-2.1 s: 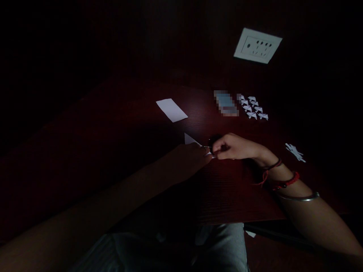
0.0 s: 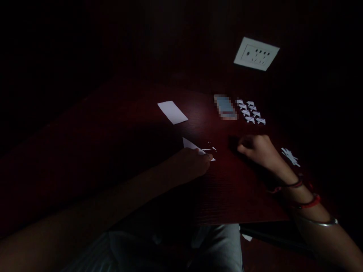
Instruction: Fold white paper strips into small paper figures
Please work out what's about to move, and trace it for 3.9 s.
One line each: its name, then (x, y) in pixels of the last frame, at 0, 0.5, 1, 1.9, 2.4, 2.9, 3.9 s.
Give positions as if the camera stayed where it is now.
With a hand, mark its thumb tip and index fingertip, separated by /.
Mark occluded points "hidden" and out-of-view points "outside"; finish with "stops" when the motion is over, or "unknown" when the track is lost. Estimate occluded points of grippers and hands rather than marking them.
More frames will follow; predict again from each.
folded white paper: (196, 150) (200, 153) (195, 157) (204, 160) stops
small white paper scraps: (211, 150) (211, 150) (222, 152) (242, 156) (257, 158) hidden hidden
left hand: (204, 162)/(207, 163) (202, 158)/(201, 158) (193, 151)/(196, 140) (209, 147)/(215, 146) (214, 142)/(216, 142) (206, 136)/(209, 134) (235, 139)/(237, 138)
right hand: (236, 146)/(236, 148) (224, 147)/(226, 151) (215, 152)/(201, 154) (259, 155)/(237, 151) (270, 158)/(252, 155) (239, 154)/(220, 150) (271, 159)/(258, 151)

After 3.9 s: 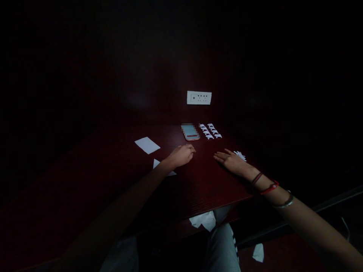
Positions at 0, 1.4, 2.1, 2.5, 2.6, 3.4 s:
folded white paper: (161, 168) (166, 158) (172, 165) stops
left hand: (193, 154)/(196, 153) (156, 160)/(159, 163) (166, 174)/(171, 165) (169, 179)/(174, 168) (169, 178)/(173, 168) (166, 174)/(173, 168)
right hand: (224, 162)/(215, 158) (177, 154)/(175, 157) (181, 160)/(178, 151) (178, 157)/(176, 156) (177, 159)/(172, 160) (174, 163)/(169, 165)

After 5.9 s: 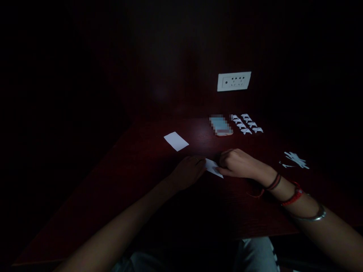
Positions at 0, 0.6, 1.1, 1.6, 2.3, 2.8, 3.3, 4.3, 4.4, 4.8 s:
left hand: (206, 169)/(207, 162) (208, 182)/(212, 172) (208, 183)/(211, 173) (205, 179)/(210, 170) (203, 175)/(211, 170) (201, 175)/(210, 170) (202, 175)/(210, 167) (199, 172)/(209, 167) stops
right hand: (218, 168)/(224, 168) (213, 161)/(214, 154) (215, 159)/(216, 153) (217, 164)/(214, 166) (219, 168)/(211, 171) (216, 170)/(211, 172) (214, 170)/(212, 171) (218, 167)/(208, 168) (220, 167)/(211, 170) (225, 165)/(218, 167)

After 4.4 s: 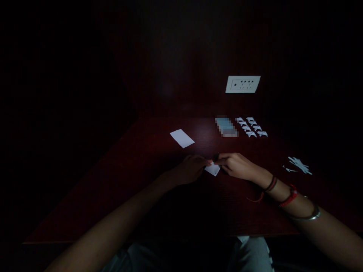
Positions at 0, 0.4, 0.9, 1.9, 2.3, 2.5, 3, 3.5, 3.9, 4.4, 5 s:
folded white paper: (213, 168) (212, 168) (212, 171) (211, 162) (212, 158) (212, 158) (212, 156) (211, 155) (206, 154) (208, 164) (211, 162)
left hand: (202, 168)/(213, 165) (202, 170)/(213, 164) (206, 169)/(212, 166) (206, 159)/(208, 161) (206, 158)/(208, 159) (206, 158)/(208, 158) (209, 159)/(211, 159) (204, 154)/(206, 154) (199, 149)/(200, 152) (202, 157)/(201, 160) (208, 167)/(209, 157)
right hand: (223, 165)/(215, 167) (228, 163)/(222, 166) (216, 167)/(216, 165) (227, 154)/(226, 156) (219, 158)/(216, 157) (219, 155)/(216, 156) (216, 160)/(213, 160) (221, 156)/(220, 158) (220, 155)/(217, 150) (214, 162)/(213, 153) (218, 158)/(215, 158)

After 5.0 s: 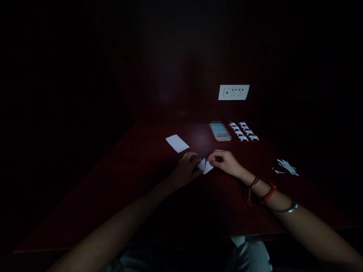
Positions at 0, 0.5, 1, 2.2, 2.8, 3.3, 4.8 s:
folded white paper: (205, 166) (209, 177) (211, 179) (206, 168) stops
left hand: (202, 171)/(203, 162) (202, 184)/(205, 184) (204, 184)/(201, 184) (196, 173)/(201, 170) (197, 178)/(207, 173) (199, 181)/(206, 178) (202, 179)/(206, 165)
right hand: (212, 162)/(209, 162) (222, 176)/(219, 176) (216, 185)/(208, 175) (219, 166)/(208, 159) (216, 167)/(206, 163) (219, 168)/(210, 157) (216, 161)/(215, 165)

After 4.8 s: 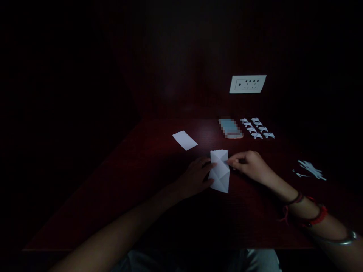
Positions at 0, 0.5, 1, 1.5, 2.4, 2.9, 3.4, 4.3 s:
left hand: (214, 181)/(218, 165) (214, 181)/(219, 166) (212, 179)/(215, 166) (208, 177)/(219, 168) (205, 178)/(216, 168) (207, 177)/(220, 168) (207, 178)/(219, 168) (214, 166)/(214, 161)
right hand: (229, 162)/(228, 166) (226, 167)/(220, 170) (223, 168)/(220, 172) (222, 167)/(219, 170) (223, 170)/(215, 156) (220, 167)/(217, 164) (222, 159)/(217, 154) (218, 165)/(220, 162)

